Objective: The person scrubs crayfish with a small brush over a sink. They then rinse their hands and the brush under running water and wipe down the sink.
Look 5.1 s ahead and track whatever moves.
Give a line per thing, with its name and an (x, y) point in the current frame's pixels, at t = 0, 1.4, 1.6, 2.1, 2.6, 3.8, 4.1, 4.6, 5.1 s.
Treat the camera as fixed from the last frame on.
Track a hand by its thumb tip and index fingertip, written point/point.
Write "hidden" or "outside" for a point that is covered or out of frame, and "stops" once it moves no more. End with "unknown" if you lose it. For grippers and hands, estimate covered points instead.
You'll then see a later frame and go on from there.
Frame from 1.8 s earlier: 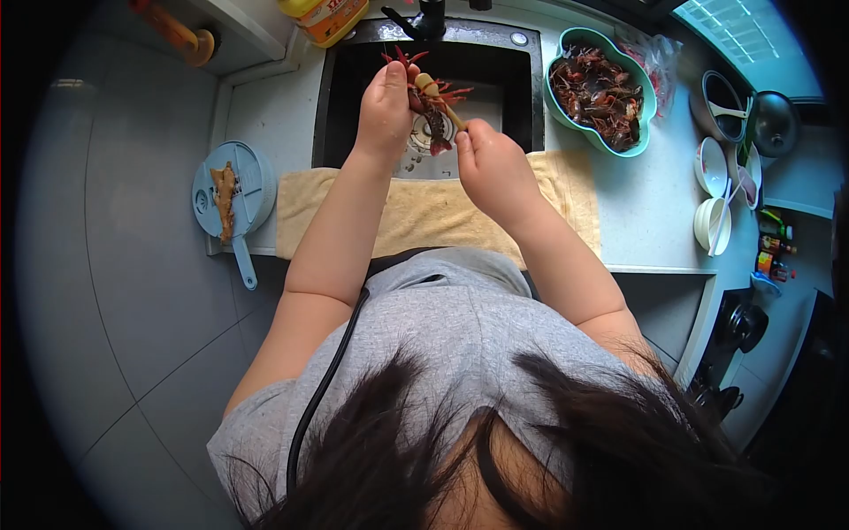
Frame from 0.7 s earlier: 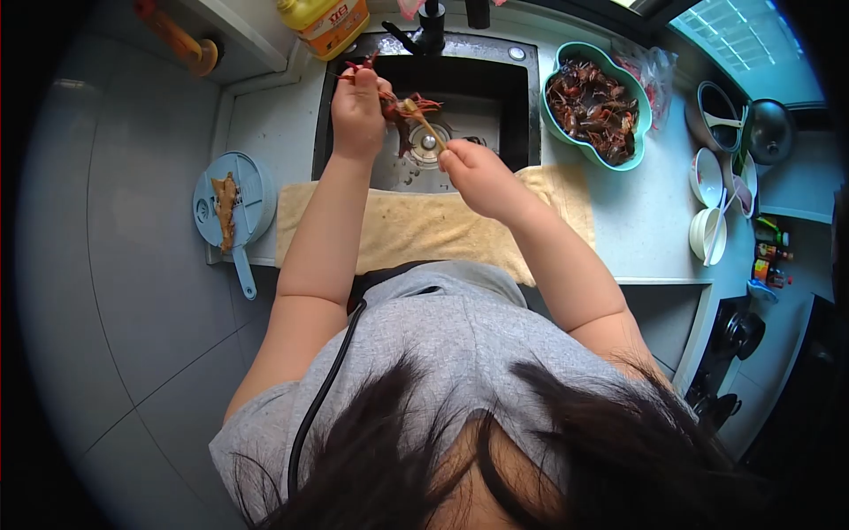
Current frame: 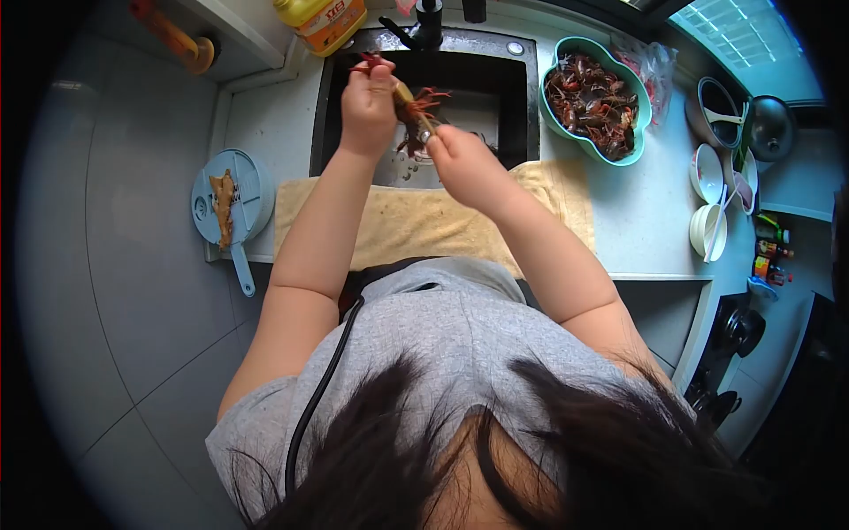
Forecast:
large red crayfish: (410, 109) (403, 105) (395, 102) (400, 95) (403, 102) (388, 102) (383, 98) (402, 114) (405, 113)
left hand: (380, 69)/(387, 73) (376, 65)/(386, 78) (368, 62)/(380, 78) (385, 63)/(389, 81) (384, 63)/(386, 80) (368, 64)/(374, 83) (353, 66)/(368, 82) (378, 74)/(383, 90) (386, 76)/(389, 89)

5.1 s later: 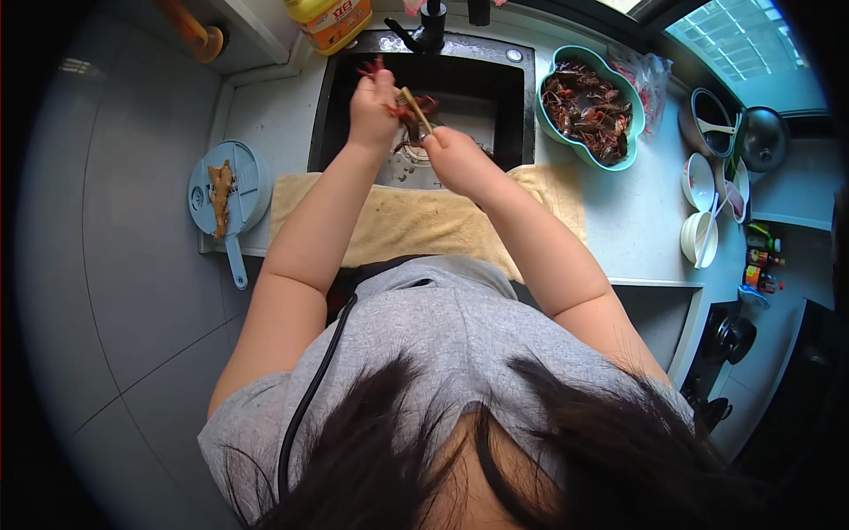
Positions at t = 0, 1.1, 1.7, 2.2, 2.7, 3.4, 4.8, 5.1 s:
large red crayfish: (407, 110) (394, 97) (388, 101) (386, 101) (390, 99) (371, 97) (385, 103) (400, 104)
left hand: (390, 74)/(393, 87) (364, 67)/(378, 77) (360, 72)/(376, 86) (357, 76)/(373, 88) (359, 73)/(374, 87) (339, 78)/(353, 86) (357, 67)/(370, 75) (386, 78)/(392, 86)
right hand: (426, 140)/(429, 153) (424, 142)/(430, 149) (421, 146)/(427, 153) (419, 145)/(427, 153) (420, 145)/(429, 151) (425, 153)/(431, 160) (447, 155)/(441, 152) (435, 154)/(441, 156)

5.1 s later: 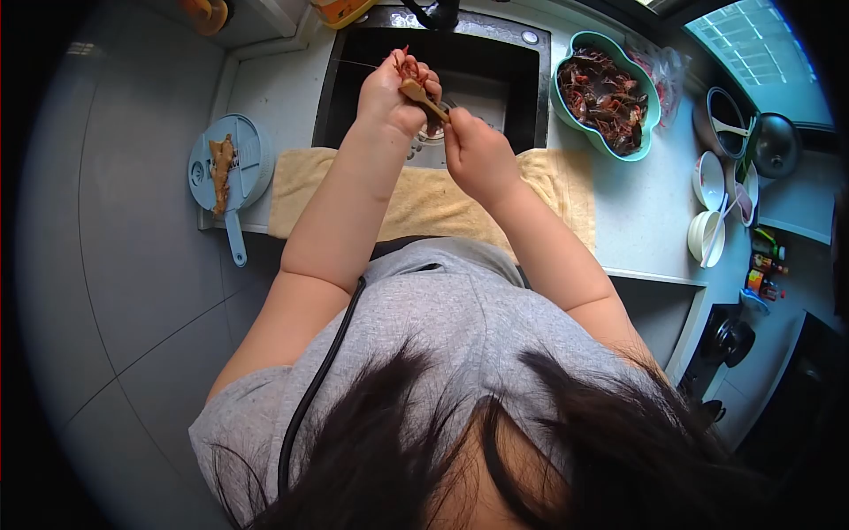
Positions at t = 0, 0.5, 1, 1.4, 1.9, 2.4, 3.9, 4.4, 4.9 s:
large red crayfish: (413, 78) (396, 77) (388, 81) (416, 76) (407, 68) (391, 66) (403, 75) (395, 72) (384, 67)
left hand: (398, 50)/(404, 59) (379, 47)/(379, 55) (363, 46)/(373, 56) (388, 51)/(401, 58) (383, 37)/(391, 46) (368, 34)/(373, 41) (385, 49)/(389, 58) (379, 50)/(381, 56) (365, 41)/(369, 49)

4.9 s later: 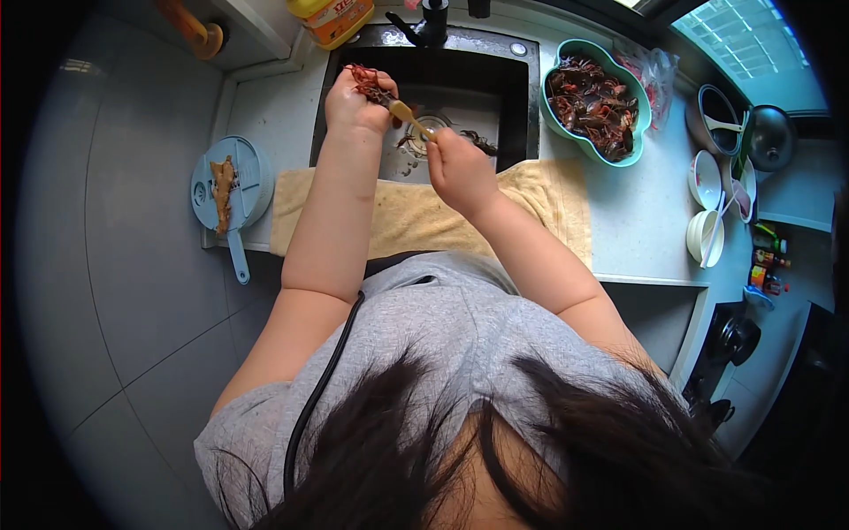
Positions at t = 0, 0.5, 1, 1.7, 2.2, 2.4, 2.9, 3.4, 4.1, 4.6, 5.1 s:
small wooden brush with blue handle tip: (418, 125) (417, 124) (415, 116) (434, 133) (434, 130) (443, 124) (492, 150) (500, 185) stops
large red crayfish: (373, 89) (381, 91) (384, 87) (384, 92) (377, 94) (377, 98) (372, 115) (576, 86) hidden hidden hidden
left hand: (354, 64)/(357, 71) (357, 67)/(366, 72) (367, 71)/(368, 74) (363, 68)/(368, 69) (351, 71)/(359, 74) (347, 73)/(359, 77) (349, 92)/(358, 99) (572, 59)/(575, 66) (434, 119)/(433, 120) (486, 94)/(480, 95) (471, 122)/(461, 126)
right hand: (430, 146)/(439, 147) (428, 140)/(436, 142) (423, 138)/(433, 140) (440, 149)/(449, 150) (442, 146)/(451, 148) (450, 141)/(457, 144) (498, 166)/(500, 166) (501, 189)/(505, 188) stops

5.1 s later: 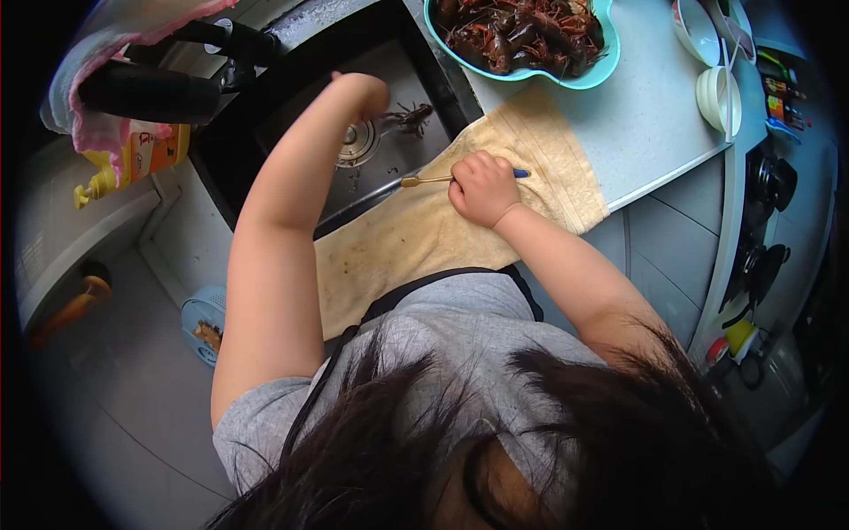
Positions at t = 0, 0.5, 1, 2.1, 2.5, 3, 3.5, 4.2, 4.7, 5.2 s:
small wooden brush with blue handle tip: (454, 178) (453, 178) (451, 178) (450, 179) (383, 166) (267, 235) (268, 280) (272, 285) (276, 278) (348, 228)
small dark red crayfish: (413, 118) (385, 137) (358, 158) (372, 149) (270, 207) (251, 248) (228, 248) (219, 256) (209, 260) (257, 192)
left hand: (376, 109)/(369, 117) (418, 119)/(415, 114) (355, 173)/(354, 167) (371, 130)/(379, 133) (225, 172)/(252, 183) (191, 221)/(216, 224) (183, 235)/(203, 228) (172, 243)/(188, 238) (162, 253)/(176, 256) (218, 181)/(236, 177)
right hand: (456, 183)/(463, 180) (456, 183)/(461, 178) (455, 183)/(458, 179) (452, 184)/(457, 180) (393, 186)/(394, 178) (302, 256)/(253, 234) (302, 288)/(252, 277) (311, 291)/(257, 277) (318, 299)/(267, 278) (373, 246)/(344, 219)

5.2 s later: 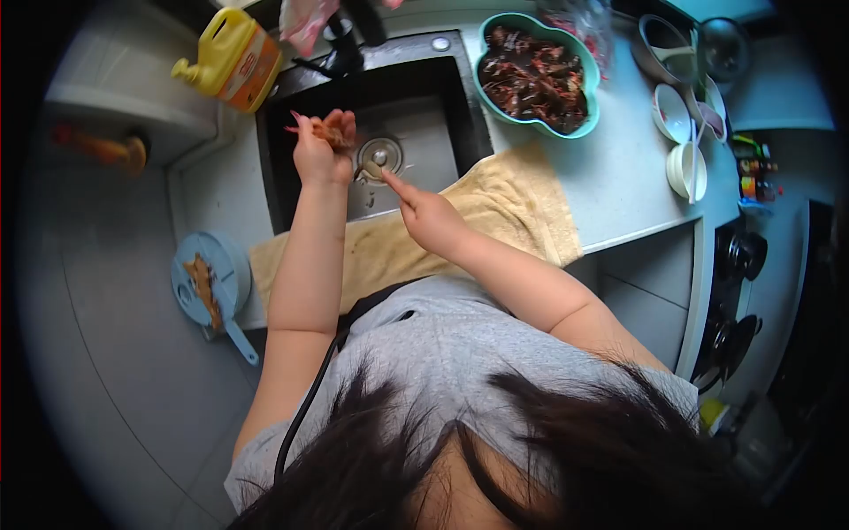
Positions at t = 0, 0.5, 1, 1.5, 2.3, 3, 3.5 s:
small wooden brush with blue handle tip: (389, 183) (468, 172) (401, 128) (423, 167) (424, 182) (409, 144) (401, 53)
left hand: (303, 118)/(320, 120) (472, 43)/(470, 41) (330, 77)/(317, 69) (406, 75)/(420, 89) (403, 92)/(424, 101) (300, 77)/(302, 78) (382, 64)/(390, 71)
right hand: (402, 203)/(388, 175) (462, 180)/(463, 161) (389, 93)/(381, 90) (403, 85)/(404, 103) (413, 106)/(401, 107) (398, 73)/(394, 77) outside

